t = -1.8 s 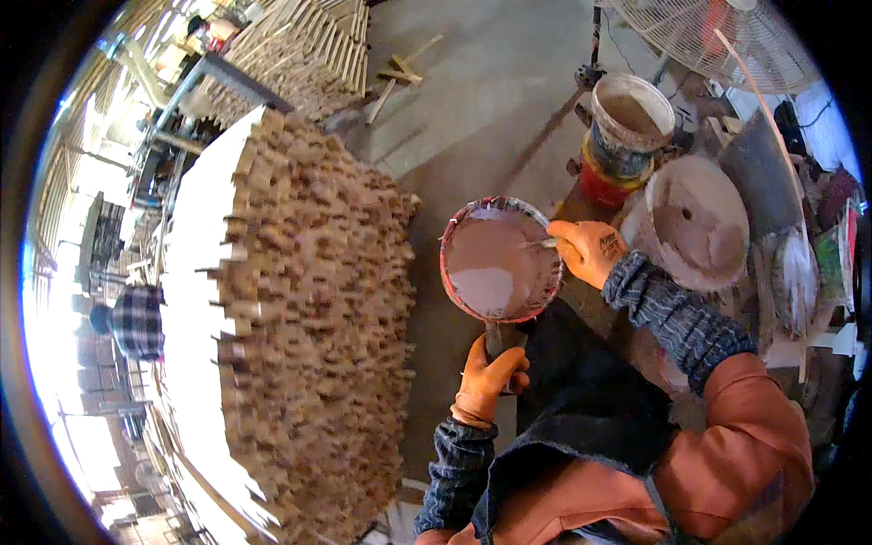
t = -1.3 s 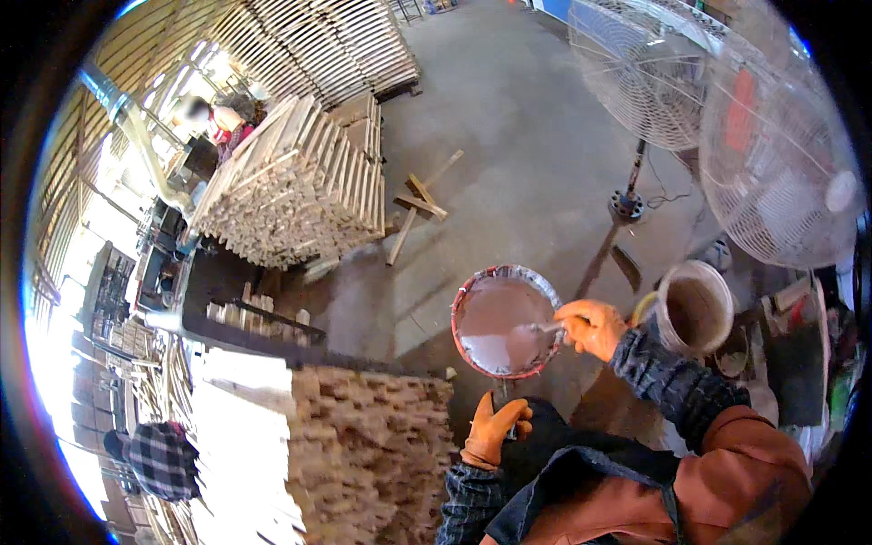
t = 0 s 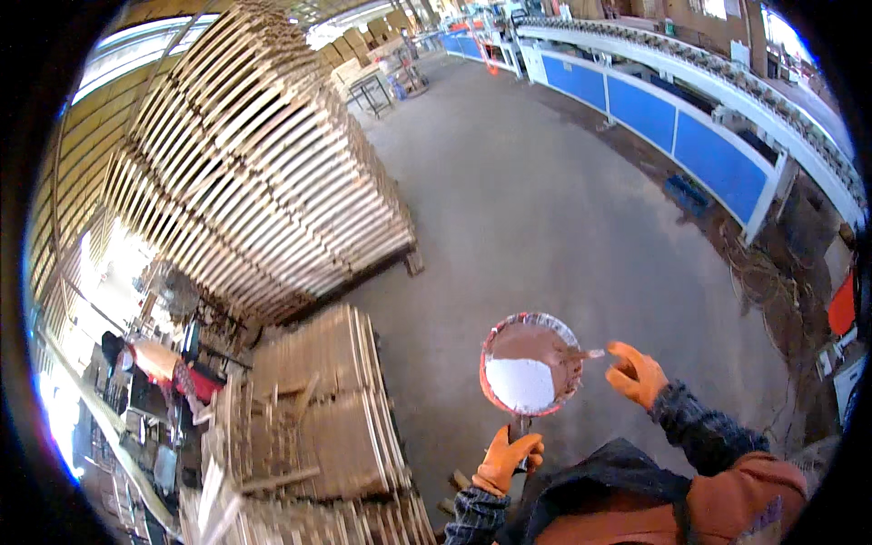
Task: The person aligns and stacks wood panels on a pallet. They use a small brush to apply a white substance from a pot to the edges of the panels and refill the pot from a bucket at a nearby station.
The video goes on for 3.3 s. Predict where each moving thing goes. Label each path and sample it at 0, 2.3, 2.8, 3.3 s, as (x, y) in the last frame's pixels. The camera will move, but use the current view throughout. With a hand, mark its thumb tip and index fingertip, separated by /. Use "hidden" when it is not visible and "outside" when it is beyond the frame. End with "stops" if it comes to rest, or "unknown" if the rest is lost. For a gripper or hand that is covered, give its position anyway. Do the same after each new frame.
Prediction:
red pot with black handle: (530, 364) (358, 119) (333, 127) (310, 137)
small brush: (586, 354) (366, 115) (339, 124) (313, 134)
left hand: (536, 436)/(535, 437) (365, 118)/(366, 121) (339, 126)/(342, 127) (316, 135)/(318, 136)
right hand: (615, 375)/(617, 352) (442, 114)/(445, 114) (412, 123)/(413, 122) (354, 125)/(355, 125)

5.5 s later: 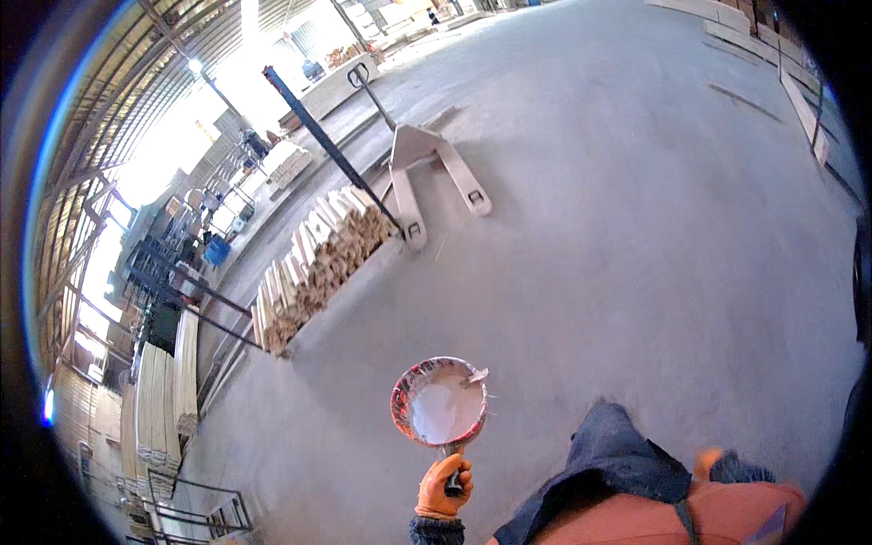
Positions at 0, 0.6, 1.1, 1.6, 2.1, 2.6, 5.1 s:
red pot with black handle: (439, 402) (429, 190) (436, 118) (424, 102) (412, 89) (400, 86) (348, 89)
small brush: (476, 377) (449, 179) (447, 111) (432, 97) (418, 86) (405, 83) (349, 88)
left hand: (451, 460)/(458, 460) (437, 207)/(442, 211) (441, 125)/(445, 127) (429, 105)/(432, 105) (417, 90)/(419, 90) (406, 85)/(408, 85) (351, 87)/(352, 87)
right hand: (695, 461)/(701, 459) (560, 155)/(559, 158) (586, 169)/(590, 168) (509, 89)/(511, 91) (510, 90)/(513, 90) (473, 85)/(475, 84) (379, 82)/(380, 82)

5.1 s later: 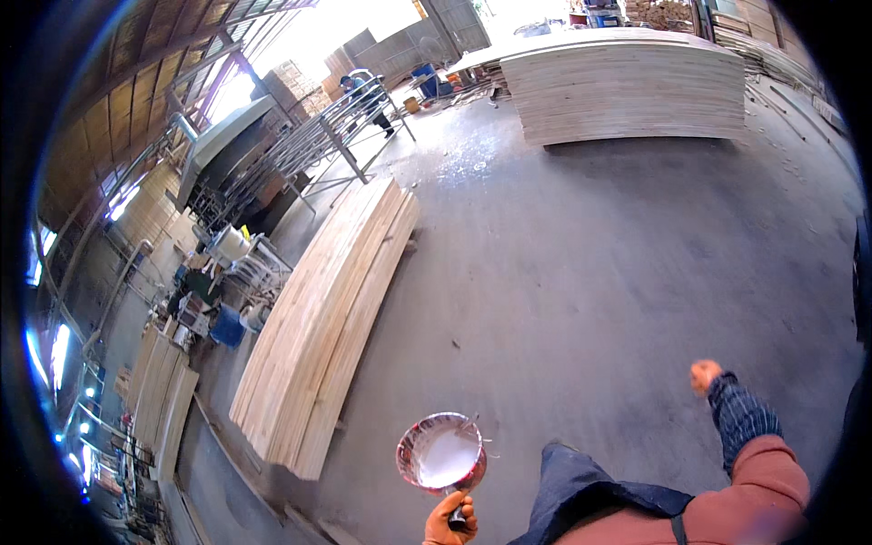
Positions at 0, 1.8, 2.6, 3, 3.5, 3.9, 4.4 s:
red pot with black handle: (441, 454) (378, 158) (385, 126) (390, 118) (408, 102) (411, 99) (428, 86)
small brush: (469, 424) (385, 154) (391, 124) (396, 117) (412, 101) (416, 98) (433, 86)
left hand: (446, 508)/(451, 509) (378, 163)/(380, 164) (384, 129)/(386, 130) (390, 121)/(391, 121) (406, 105)/(406, 105) (410, 101)/(410, 101) (424, 89)/(424, 89)
right hand: (674, 383)/(677, 390) (463, 153)/(464, 155) (435, 141)/(435, 140) (434, 119)/(435, 119) (467, 131)/(467, 131) (451, 94)/(452, 95) (455, 80)/(457, 81)

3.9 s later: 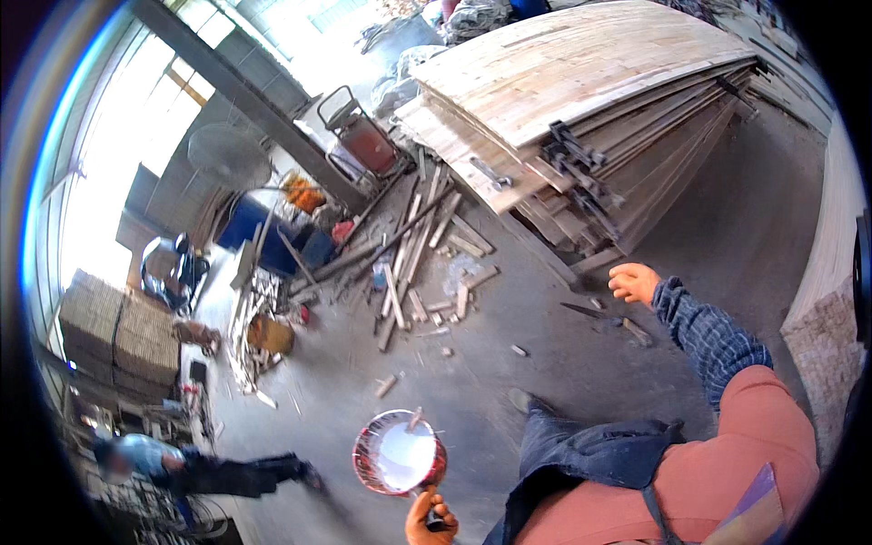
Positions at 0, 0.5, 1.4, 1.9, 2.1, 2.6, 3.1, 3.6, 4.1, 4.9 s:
red pot with black handle: (399, 454) (352, 233) (341, 138) (339, 131) (340, 131) (349, 97) (375, 54) (419, 39) (441, 21) outside
small brush: (414, 420) (376, 219) (359, 137) (356, 129) (359, 129) (366, 95) (389, 53) (430, 43) (451, 23) outside
left hand: (429, 495)/(432, 494) (350, 265)/(355, 265) (328, 152)/(332, 153) (327, 142)/(330, 143) (326, 143)/(330, 143) (336, 106)/(342, 109) (364, 64)/(369, 67) (402, 47)/(405, 50) (424, 28)/(428, 31) outside
right hand: (621, 280)/(618, 282) (545, 149)/(544, 146) (474, 100)/(491, 91) (477, 98)/(489, 89) (489, 102)/(498, 92) (535, 104)/(547, 98) (430, 68)/(438, 59) (418, 68)/(432, 63) (420, 70)/(432, 65) (509, 24)/(521, 22)

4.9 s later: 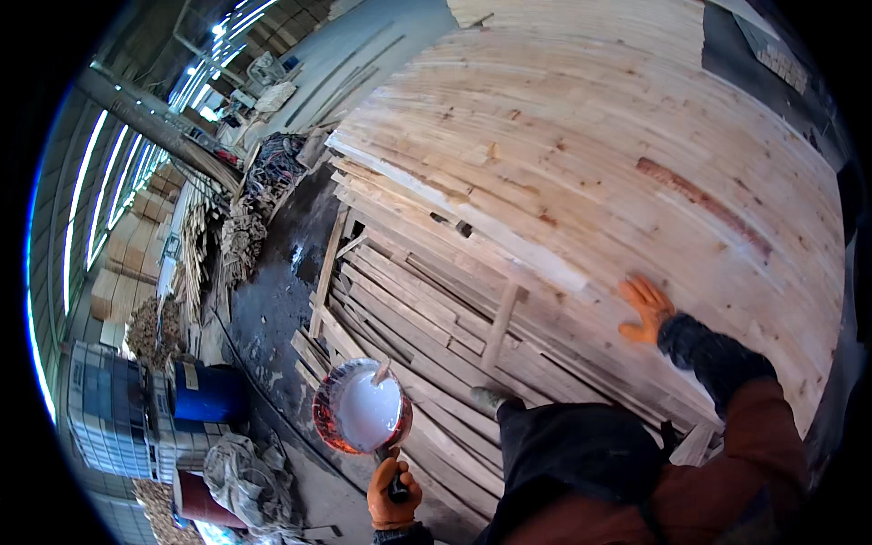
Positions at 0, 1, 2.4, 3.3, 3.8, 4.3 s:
red pot with black handle: (362, 407) (357, 166) (433, 104) stops
small brush: (380, 373) (379, 151) (449, 100) stops
left hand: (387, 463)/(395, 450) (335, 204)/(347, 205) (394, 124)/(387, 120) stops
right hand: (628, 328)/(629, 285) (550, 238)/(565, 211) (494, 127)/(510, 110) (499, 115)/(513, 101) (520, 114)/(539, 107) (531, 117)/(555, 111)

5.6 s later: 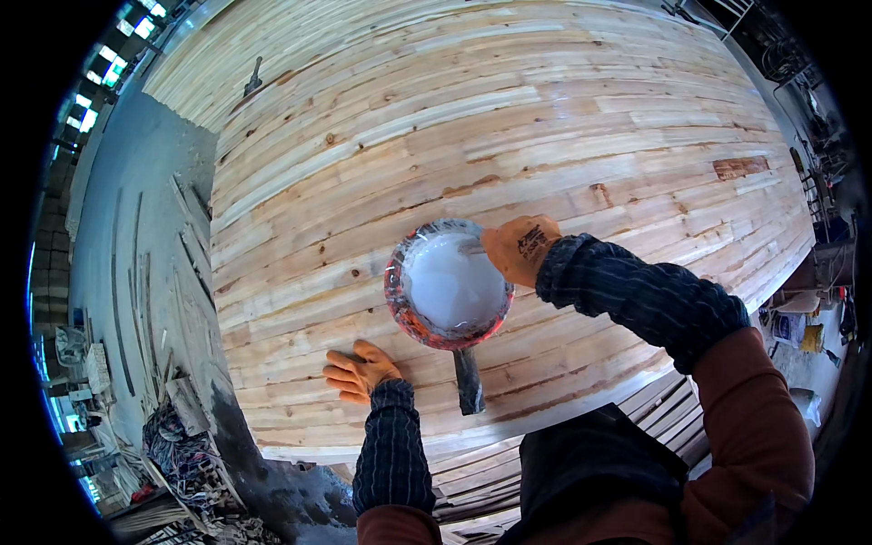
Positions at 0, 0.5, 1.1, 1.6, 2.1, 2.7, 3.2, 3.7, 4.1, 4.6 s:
small brush: (476, 247) (482, 288) (615, 164) (631, 169) (638, 165) (604, 175) (656, 165) (643, 163) (610, 170) (588, 173)
right hand: (499, 256)/(496, 245) (514, 279)/(510, 278) (641, 189)/(634, 186) (652, 185)/(650, 183) (657, 180)/(656, 177) (627, 185)/(625, 184) (664, 173)/(663, 172) (659, 173)/(659, 171) (632, 185)/(630, 180) (610, 183)/(609, 180)

